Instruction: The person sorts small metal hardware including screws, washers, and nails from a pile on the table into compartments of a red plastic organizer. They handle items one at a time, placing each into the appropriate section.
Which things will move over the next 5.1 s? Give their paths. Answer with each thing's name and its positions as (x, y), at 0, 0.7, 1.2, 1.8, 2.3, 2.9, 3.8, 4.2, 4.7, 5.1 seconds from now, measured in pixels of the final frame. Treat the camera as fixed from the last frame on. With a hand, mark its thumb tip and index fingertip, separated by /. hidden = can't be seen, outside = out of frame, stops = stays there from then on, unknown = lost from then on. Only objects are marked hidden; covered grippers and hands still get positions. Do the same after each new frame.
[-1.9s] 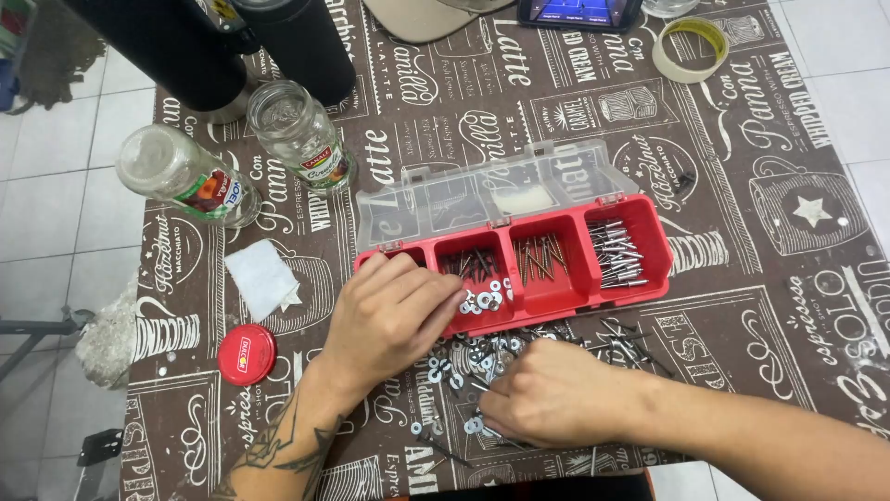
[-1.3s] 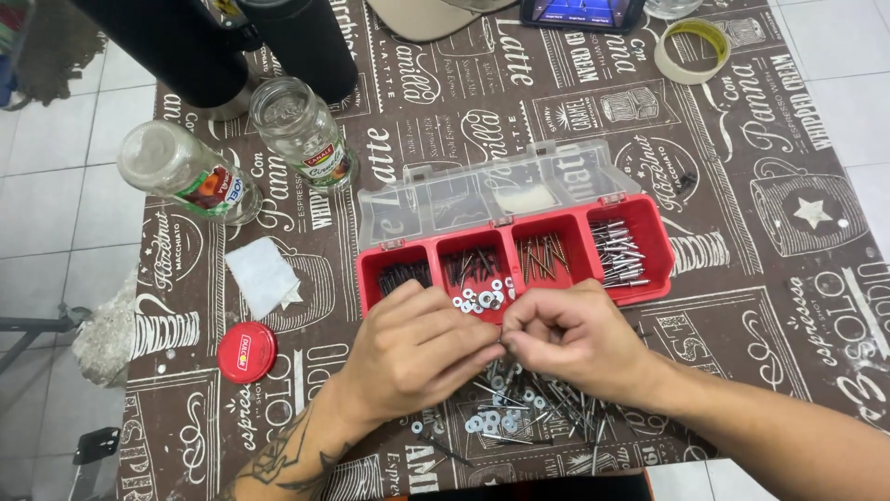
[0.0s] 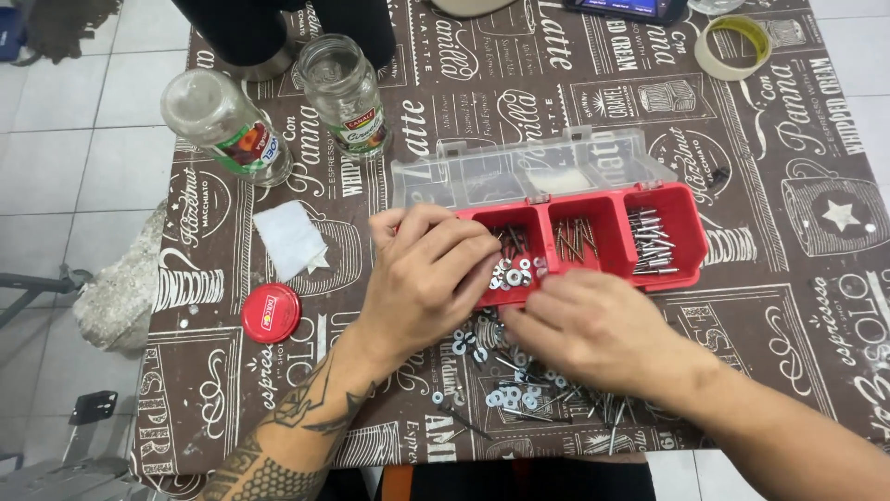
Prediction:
small dark screw: hidden hidden hidden (549, 265) (535, 291) (521, 258) hidden hidden hidden hidden
left hand: (500, 251)/(493, 247) (512, 250)/(505, 247) (509, 252)/(506, 251) (541, 308)/(530, 288) (535, 311)/(526, 290) (504, 260)/(495, 250) (467, 228)/(459, 227) (464, 224)/(451, 235) (466, 226)/(457, 232) (490, 240)/(478, 244)
right hand: (518, 314)/(514, 314) (517, 372)/(504, 377) (518, 382)/(531, 395) (566, 270)/(548, 253) (538, 294)/(541, 283) (527, 266)/(530, 253) (510, 225)/(527, 223) (496, 340)/(505, 330) (512, 374)/(548, 365) (505, 369)/(534, 367)

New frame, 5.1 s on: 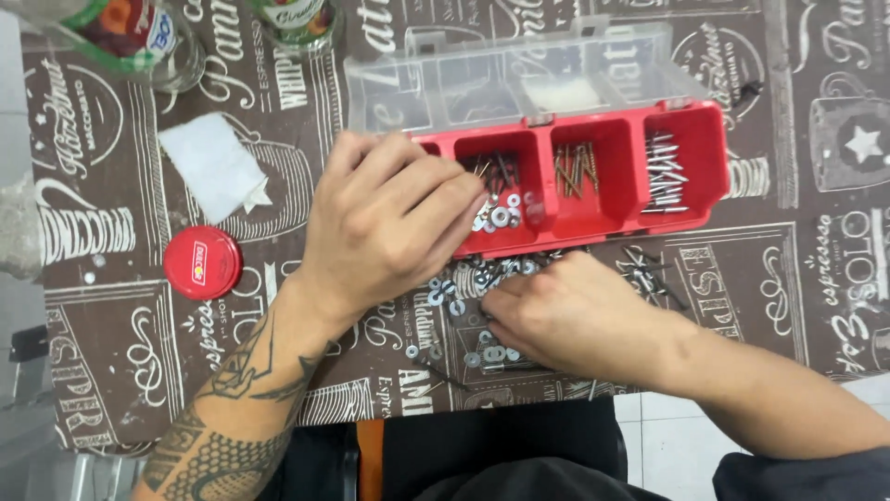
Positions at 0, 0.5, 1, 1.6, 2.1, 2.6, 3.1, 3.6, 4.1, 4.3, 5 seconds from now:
long black screw: (445, 376) (445, 376) (445, 376) (445, 376) (445, 376) (445, 376) (445, 376) (443, 377) (479, 277) (496, 232) (450, 184)
silver screw: hidden hidden (533, 238) (523, 207) (680, 132) (662, 201) hidden hidden hidden hidden hidden
left hand: (485, 180)/(469, 186) (500, 202)/(488, 200) (509, 240)/(499, 219) (490, 211)/(487, 205) (503, 214)/(493, 206) (507, 211)/(495, 212) (496, 196)/(472, 199) (482, 186)/(454, 202) (462, 190)/(442, 197) (484, 218)/(463, 215) (432, 170)/(432, 170)
right hand: (491, 320)/(522, 318) (507, 306)/(522, 318) (547, 243)/(532, 234) (546, 202)/(538, 192) (696, 136)/(694, 128) (685, 213)/(675, 208) (530, 334)/(528, 312) (438, 405)/(448, 376) (477, 317)/(481, 314) (512, 252)/(516, 257) (513, 235)/(513, 229)

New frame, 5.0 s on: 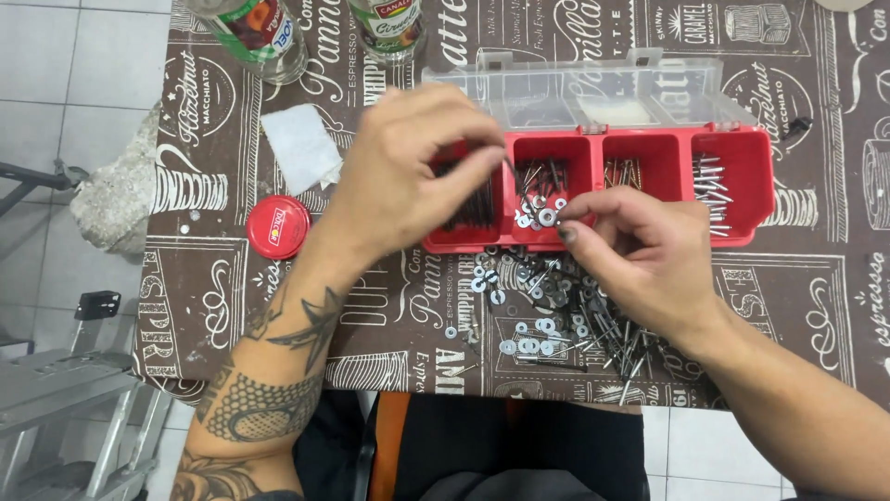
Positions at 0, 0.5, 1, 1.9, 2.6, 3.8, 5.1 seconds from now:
long black screw: (553, 366) (553, 366) (553, 366) (550, 364) (560, 250) hidden hidden
left hand: (504, 152)/(504, 153) (446, 160)/(432, 182) (479, 149)/(465, 153) (501, 141)/(475, 155) (551, 249)/(567, 236) (489, 149)/(489, 157) (478, 113)/(481, 115)
right hand: (566, 223)/(566, 218) (563, 234)/(563, 211) (558, 268)/(559, 253) (592, 360)/(604, 367) (573, 270)/(569, 271) (560, 249)/(546, 236) (564, 270)/(563, 272)

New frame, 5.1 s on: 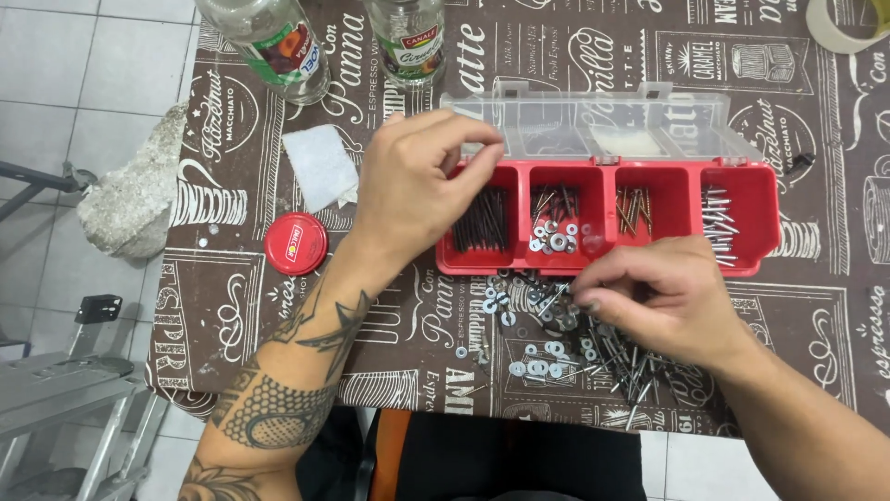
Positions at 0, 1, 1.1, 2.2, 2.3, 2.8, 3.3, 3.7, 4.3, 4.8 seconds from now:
small thin screw: hidden hidden hidden (576, 275) (575, 233) hidden hidden hidden hidden hidden
left hand: (499, 146)/(502, 148) (549, 194)/(483, 236) (549, 194)/(485, 236) (534, 183)/(482, 222) (530, 180)/(478, 220) (528, 210)/(488, 229) (531, 207)/(485, 229) (531, 207)/(488, 227) (555, 201)/(498, 242) (555, 213)/(502, 250)
right hand: (578, 299)/(576, 301) (575, 323)/(548, 327) (562, 329)/(555, 331) (582, 280)/(580, 273) (583, 225)/(585, 231) (591, 165)/(566, 177) (603, 198)/(614, 232) (582, 193)/(632, 231) (648, 327)/(700, 322) (658, 289)/(641, 279)

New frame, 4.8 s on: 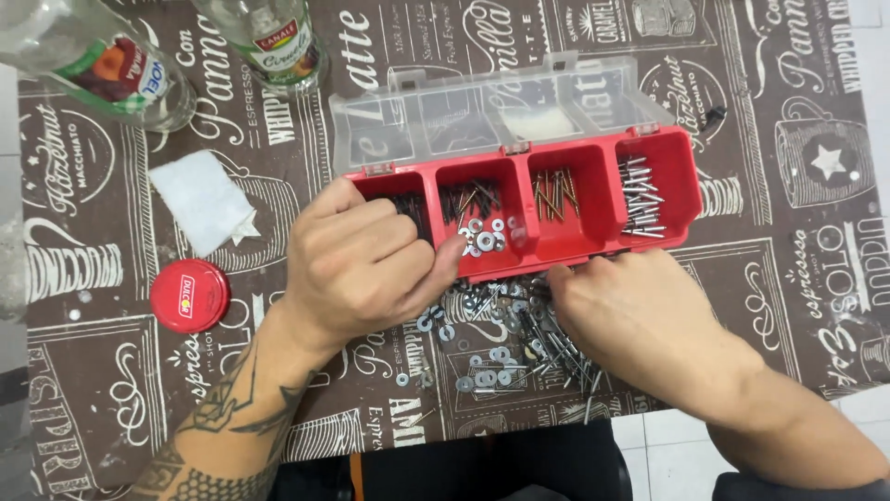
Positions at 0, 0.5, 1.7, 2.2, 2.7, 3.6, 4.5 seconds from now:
short metal screw: hidden (498, 268) (486, 247) (485, 248) (485, 247) (486, 247) (506, 245)
left hand: (457, 229)/(410, 277) (504, 279)/(481, 265) (485, 255)/(477, 251) stops
right hand: (590, 279)/(572, 271) (501, 288)/(500, 271) (505, 259)/(492, 253) (506, 260)/(492, 254) (505, 258)/(492, 253) (502, 265)/(488, 257) (518, 256)/(512, 254)

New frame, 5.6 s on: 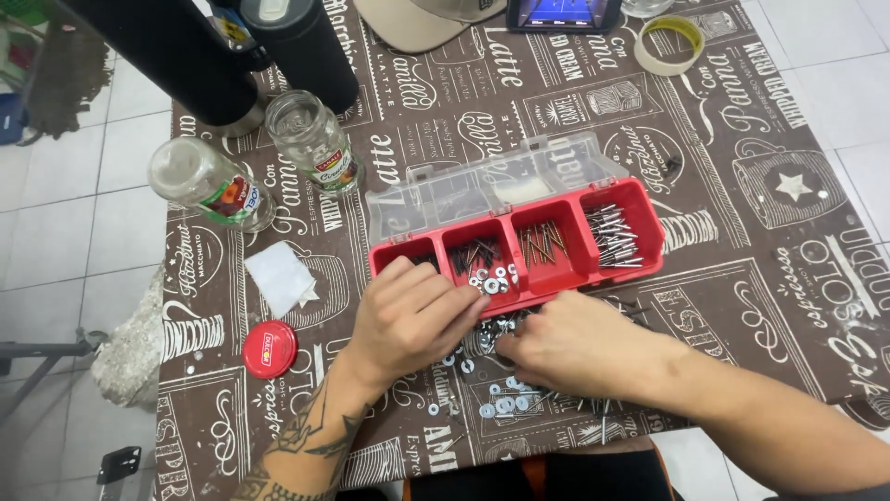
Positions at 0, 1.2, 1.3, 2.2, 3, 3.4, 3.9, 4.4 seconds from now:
small dark metal fastener: hidden (497, 308) (496, 302) (496, 293) (640, 133) hidden hidden hidden
left hand: (489, 299)/(477, 298) (506, 319)/(486, 303) (502, 312)/(496, 293) (495, 300)/(494, 281) (490, 293)/(485, 290) (487, 292)/(484, 288) (482, 280)/(477, 279) (484, 280)/(477, 280)
right hand: (518, 362)/(533, 352) (505, 319)/(516, 316) (506, 311)/(503, 307) (509, 299)/(493, 292) (635, 133)/(634, 133) (610, 159)/(608, 158) (512, 353)/(515, 358) (507, 352)/(513, 358)

